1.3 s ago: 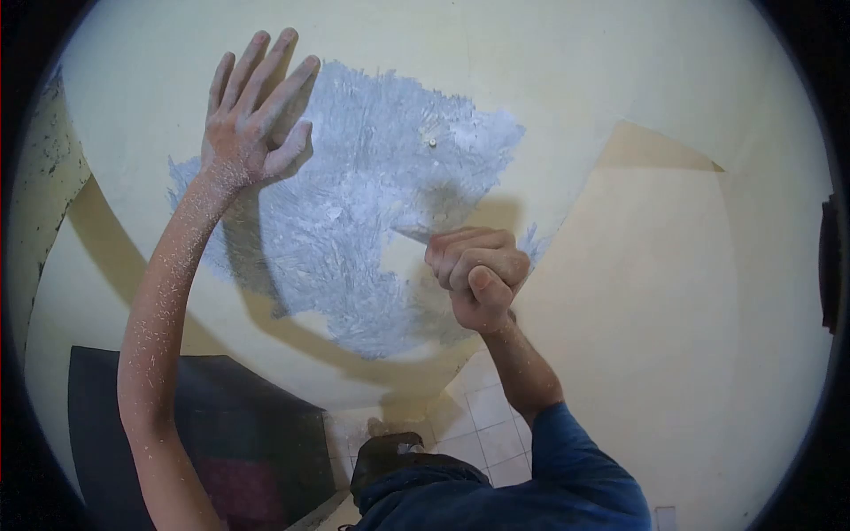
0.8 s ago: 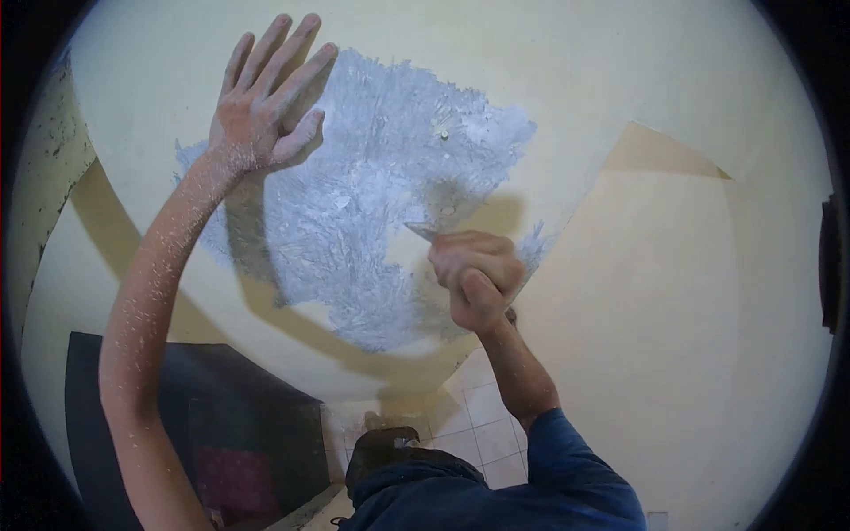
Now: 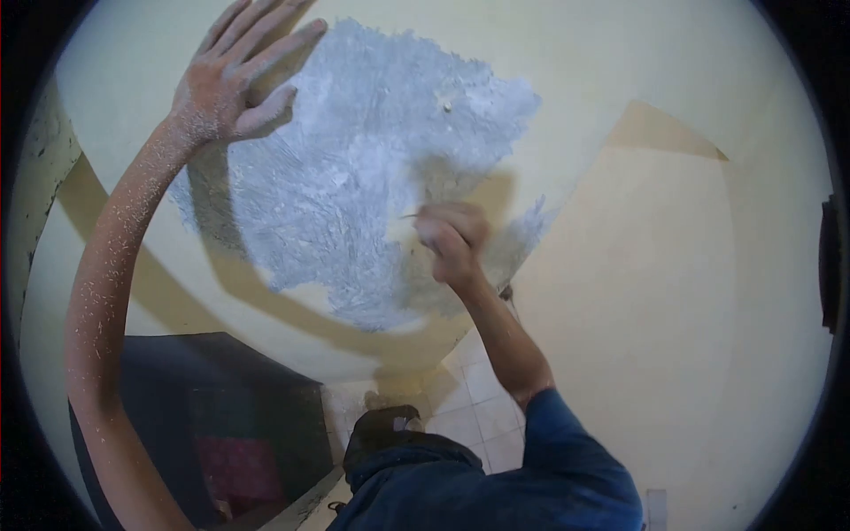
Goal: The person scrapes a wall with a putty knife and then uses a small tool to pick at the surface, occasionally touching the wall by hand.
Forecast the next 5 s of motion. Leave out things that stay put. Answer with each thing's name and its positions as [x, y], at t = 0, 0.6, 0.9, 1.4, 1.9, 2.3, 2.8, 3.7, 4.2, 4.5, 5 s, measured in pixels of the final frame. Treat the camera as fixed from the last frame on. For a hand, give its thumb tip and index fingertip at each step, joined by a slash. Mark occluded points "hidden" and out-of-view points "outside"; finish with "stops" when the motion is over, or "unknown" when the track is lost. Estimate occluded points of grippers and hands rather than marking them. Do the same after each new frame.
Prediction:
metal putty knife: [412, 215] [424, 222] [447, 226] [438, 253] [495, 356] [526, 286] [485, 261] [413, 218] [410, 226] [404, 234] [409, 239]
left hand: [286, 80]/[321, 26] [288, 71]/[324, 16] [282, 74]/[322, 19] [284, 75]/[312, 19] [455, 338]/[466, 336] [391, 284]/[408, 275] [274, 85]/[248, 29] [273, 102]/[258, 35] [270, 106]/[258, 40] [274, 105]/[263, 40] [271, 112]/[262, 48]
right hand: [428, 226]/[440, 242] [450, 246]/[457, 261] [468, 257]/[472, 275] [458, 275]/[464, 287] [560, 382]/[533, 396] [583, 306]/[556, 332] [460, 223]/[452, 251] [430, 244]/[436, 251] [433, 267]/[437, 276] [427, 252]/[436, 260] [451, 273]/[445, 287]

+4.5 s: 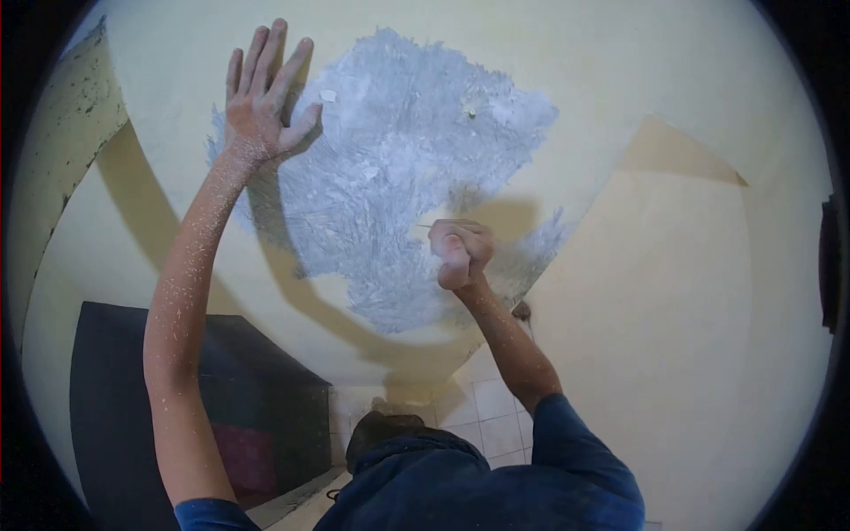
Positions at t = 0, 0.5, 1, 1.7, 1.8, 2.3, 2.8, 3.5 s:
metal putty knife: [425, 226] [429, 228] [468, 212] [459, 221] [472, 218] [460, 210] [445, 212] [461, 218]
right hand: [445, 243]/[453, 252] [465, 262]/[459, 277] [480, 239]/[482, 247] [485, 249]/[485, 259] [489, 247]/[488, 257] [475, 250]/[479, 259] [469, 234]/[471, 248] [491, 217]/[497, 235]

